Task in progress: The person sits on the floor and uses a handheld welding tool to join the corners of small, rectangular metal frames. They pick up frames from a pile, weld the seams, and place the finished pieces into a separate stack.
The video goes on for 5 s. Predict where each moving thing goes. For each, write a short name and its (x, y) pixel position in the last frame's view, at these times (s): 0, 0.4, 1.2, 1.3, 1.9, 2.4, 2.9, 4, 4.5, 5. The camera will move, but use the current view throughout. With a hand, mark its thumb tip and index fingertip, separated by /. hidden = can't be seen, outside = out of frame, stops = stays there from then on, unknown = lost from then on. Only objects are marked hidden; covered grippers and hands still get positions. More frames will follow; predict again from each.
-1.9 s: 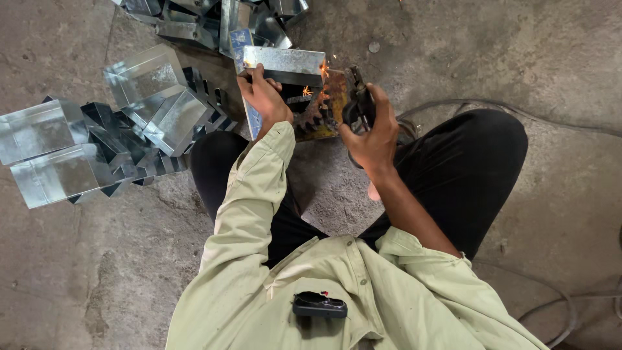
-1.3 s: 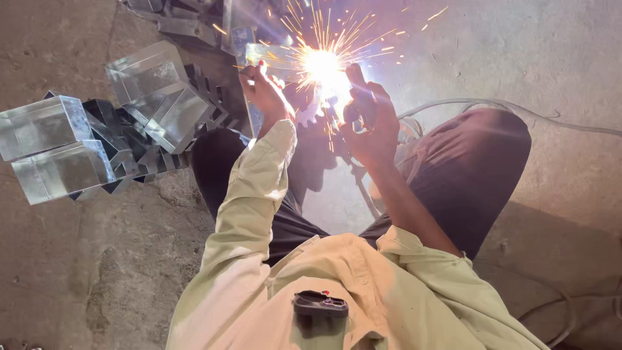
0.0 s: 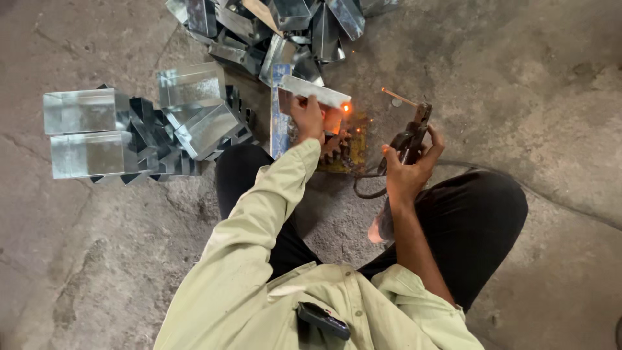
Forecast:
black welding electrode holder: (415, 136) (412, 144) (397, 145) (399, 144) (400, 139) (399, 138) hidden (399, 136) (413, 134) (409, 137)
rectangular sheet metal frame: (191, 86) (191, 86) (191, 86) (199, 84) (294, 93) (329, 106) hidden (344, 109) (344, 109) (339, 92)
right hand: (387, 146)/(427, 127) (387, 152)/(427, 132) (377, 155)/(410, 132) (377, 154)/(411, 132) (376, 152)/(413, 129) (372, 150)/(410, 126) (374, 148)/(405, 124) (376, 150)/(409, 124) (386, 145)/(426, 125) (382, 148)/(423, 128)

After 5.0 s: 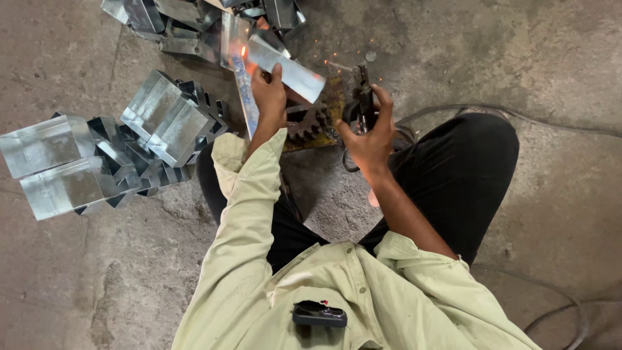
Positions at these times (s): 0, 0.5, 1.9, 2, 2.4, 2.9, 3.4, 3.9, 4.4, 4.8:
black welding electrode holder: (363, 100) (352, 109) (364, 101) (364, 101) (367, 99) (361, 104) (362, 105) (362, 104) (373, 97) (365, 102)
rectangular sheet metal frame: (286, 71) (281, 80) (281, 80) (280, 85) (281, 79) (294, 92) (297, 95) stops
left hand: (282, 63)/(274, 62) (276, 77)/(269, 85) (270, 76)/(274, 75) (272, 75)/(273, 70) (288, 101)/(294, 91) (291, 86)/(298, 73) (278, 72)/(279, 60) (272, 70)/(265, 56) (261, 62)/(253, 47) (292, 77)/(281, 58)
right hand: (341, 120)/(374, 87) (337, 130)/(361, 93) (343, 122)/(372, 87) (343, 122)/(373, 88) (346, 123)/(375, 88) (341, 124)/(370, 89) (345, 120)/(372, 91) (346, 121)/(373, 92) (348, 118)/(384, 85) (343, 121)/(373, 89)

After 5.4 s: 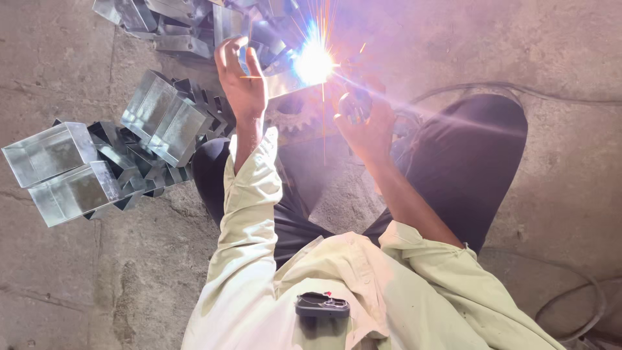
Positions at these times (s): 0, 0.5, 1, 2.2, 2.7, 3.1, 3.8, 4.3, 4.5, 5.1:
black welding electrode holder: (357, 95) (371, 82) (364, 87) (343, 93) (344, 91) (350, 89) (364, 83) (361, 93) (359, 93) (349, 96)
rectangular sheet metal frame: (290, 85) (290, 85) (267, 59) (274, 65) (276, 65) (276, 66) (269, 79) hidden hidden hidden
left hand: (248, 50)/(242, 38) (267, 61)/(253, 43) (270, 57)/(267, 62) (255, 72)/(261, 77) (248, 77)/(255, 85) (247, 81)/(256, 88) (269, 68)/(271, 71) (133, 8)/(126, 2) (168, 101)/(154, 96) (198, 137)/(162, 135)
right hand: (338, 115)/(348, 88) (348, 105)/(383, 70) (340, 109)/(374, 74) (326, 116)/(348, 77) (327, 116)/(343, 78) (337, 110)/(356, 73) (340, 107)/(374, 71) (339, 112)/(372, 77) (339, 113)/(368, 77) (333, 117)/(357, 80)

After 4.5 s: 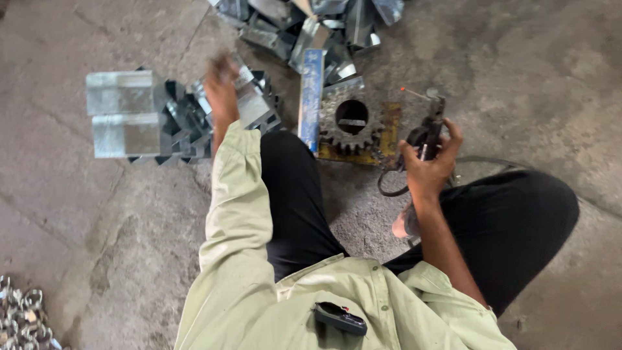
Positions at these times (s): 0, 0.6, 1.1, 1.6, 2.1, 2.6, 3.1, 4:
rectangular sheet metal frame: (252, 107) (245, 101) (362, 96) (366, 99) (369, 98) (369, 98) (369, 98) (375, 98)
left hand: (244, 76)/(233, 67) (258, 117)/(228, 103) (349, 109)/(353, 70) (351, 104)/(356, 80) (341, 71)/(341, 61) (341, 72)/(341, 63) (339, 74)/(341, 64) (372, 102)/(368, 66)
right hand: (404, 143)/(446, 122) (396, 144)/(434, 121) (401, 141)/(442, 120) (395, 142)/(434, 120) (402, 141)/(441, 121) (397, 141)/(437, 119) (398, 142)/(430, 123) (405, 137)/(449, 119)

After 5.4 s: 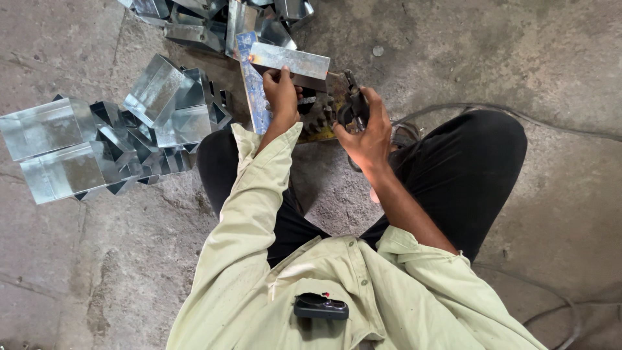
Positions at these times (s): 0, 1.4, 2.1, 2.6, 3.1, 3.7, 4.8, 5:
black welding electrode holder: (356, 101) (364, 96) (367, 96) (363, 98) (362, 99) (362, 98) (369, 94) (369, 93)
rectangular sheet metal frame: (290, 66) (290, 67) (286, 77) (295, 85) (299, 88) (299, 88) (300, 81) (302, 80)
left hand: (283, 65)/(283, 71) (280, 66)/(285, 71) (300, 72)/(301, 64) (299, 67)/(298, 57) (260, 58)/(263, 41) (261, 54)/(260, 34) (302, 95)/(292, 66) (304, 94)/(290, 73)
right hand: (338, 122)/(363, 87) (344, 115)/(372, 83) (345, 115)/(378, 82) (343, 118)/(372, 84) (343, 118)/(371, 85) (342, 119)/(366, 87) (345, 111)/(378, 79) (344, 111)/(378, 80)

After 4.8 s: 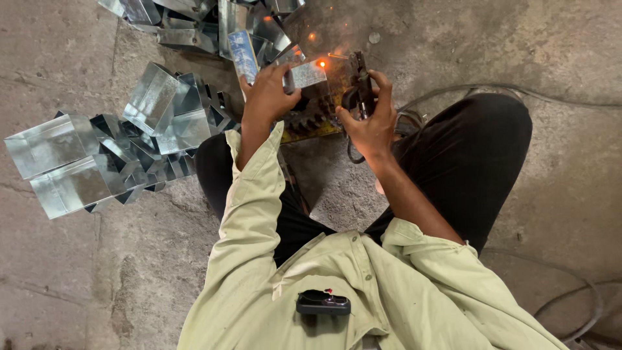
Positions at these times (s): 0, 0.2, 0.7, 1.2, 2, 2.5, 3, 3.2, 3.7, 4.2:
black welding electrode holder: (363, 87) (363, 86) (354, 91) (348, 94) (347, 93) (359, 87) (361, 84) (360, 85) (361, 89) (334, 108)
rectangular sheet metal frame: (294, 79) (297, 77) (280, 65) (283, 62) (285, 60) (286, 58) (283, 61) (278, 52) hidden hidden
left hand: (297, 92)/(286, 63) (300, 91)/(284, 70) (276, 61)/(274, 66) (251, 63)/(246, 70) (242, 59)/(238, 69) (244, 61)/(240, 64) (269, 60)/(273, 66) (265, 36)/(266, 36) (163, 46)/(144, 38) (183, 120)/(180, 115)
right hand: (340, 106)/(371, 71) (339, 106)/(372, 72) (334, 112)/(361, 76) (333, 116)/(355, 80) (335, 118)/(348, 87) (340, 107)/(365, 72) (338, 105)/(368, 69) (337, 106)/(368, 70) (340, 112)/(370, 75) (319, 123)/(338, 86)

